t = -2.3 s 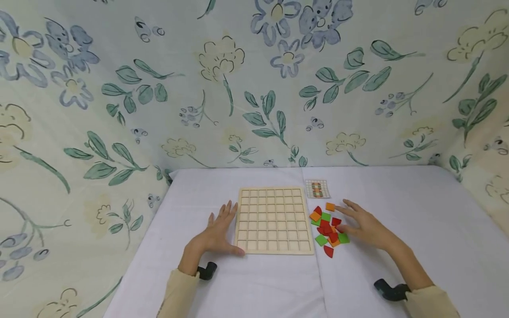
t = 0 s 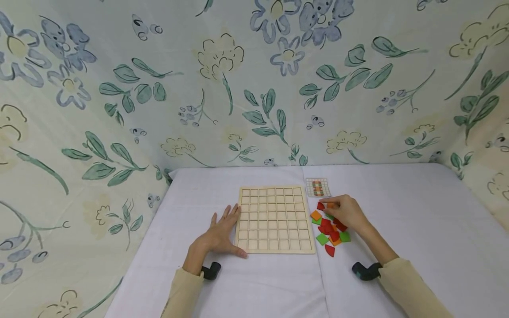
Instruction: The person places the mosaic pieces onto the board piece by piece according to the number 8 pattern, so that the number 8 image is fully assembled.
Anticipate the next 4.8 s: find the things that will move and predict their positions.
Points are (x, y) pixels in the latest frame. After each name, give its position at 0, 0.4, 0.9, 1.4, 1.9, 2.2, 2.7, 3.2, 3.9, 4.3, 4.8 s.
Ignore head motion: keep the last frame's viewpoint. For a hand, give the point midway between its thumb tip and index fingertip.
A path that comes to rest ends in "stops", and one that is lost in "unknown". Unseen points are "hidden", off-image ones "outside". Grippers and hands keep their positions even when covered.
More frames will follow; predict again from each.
red quarter-circle mosaic piece: (321, 207) (320, 206) (321, 206) (299, 200) (284, 200) stops
right hand: (327, 206) (327, 206) (326, 207) (306, 202) (289, 202) (289, 200) (287, 200) (286, 200) (325, 202) (343, 207) (341, 206)

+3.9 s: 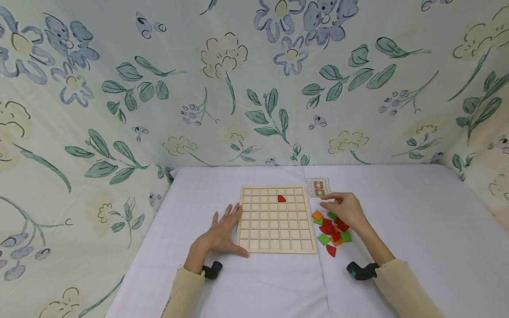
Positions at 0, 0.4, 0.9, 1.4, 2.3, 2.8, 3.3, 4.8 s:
orange square mosaic piece: (332, 205) (332, 205) (332, 205) (335, 206) (330, 203) (295, 200) (277, 199) (273, 199)
right hand: (326, 202) (344, 207) (343, 206) (345, 207) (339, 205) (302, 200) (283, 199) (284, 196)

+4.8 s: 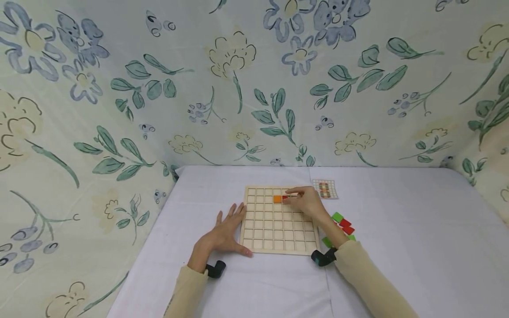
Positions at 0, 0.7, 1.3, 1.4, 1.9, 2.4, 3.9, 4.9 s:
green square mosaic piece: (337, 216) (337, 216) (338, 217) (338, 217) (337, 215) (336, 213) (293, 208) (288, 207)
right hand: (289, 197) (340, 207) (344, 219) (344, 219) (344, 216) (345, 215) (299, 209) (295, 207)

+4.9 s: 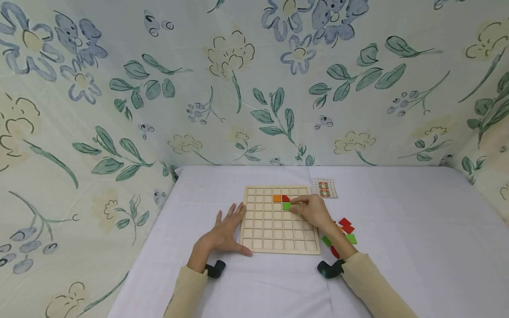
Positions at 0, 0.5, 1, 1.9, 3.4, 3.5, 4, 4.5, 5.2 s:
red quarter-circle mosaic piece: (344, 222) (344, 222) (344, 222) (344, 222) (339, 218) (338, 217) (334, 220) stops
right hand: (294, 206) (294, 207) (318, 207) (350, 222) (345, 219) (344, 218) (341, 222) (340, 222) (337, 219)

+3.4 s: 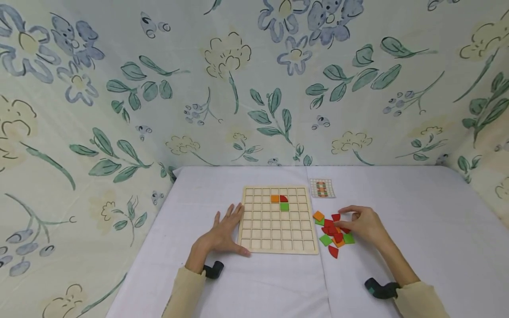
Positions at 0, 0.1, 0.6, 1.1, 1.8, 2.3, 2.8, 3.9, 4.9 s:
red quarter-circle mosaic piece: (336, 217) (336, 217) (332, 220) (331, 219) (330, 217) (331, 216) (330, 215) (332, 216) (291, 215)
right hand: (343, 219) (342, 218) (339, 222) (338, 221) (335, 218) (336, 217) (339, 218) (336, 217) (295, 218)

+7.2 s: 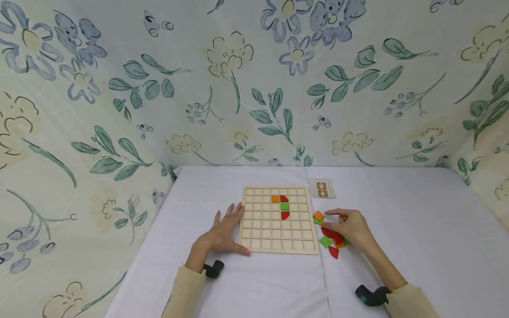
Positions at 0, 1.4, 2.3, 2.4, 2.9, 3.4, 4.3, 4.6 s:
orange square mosaic piece: (319, 216) (319, 215) (276, 215) stops
right hand: (329, 221) (325, 217) (282, 216) (281, 217) (282, 216) (284, 215) stops

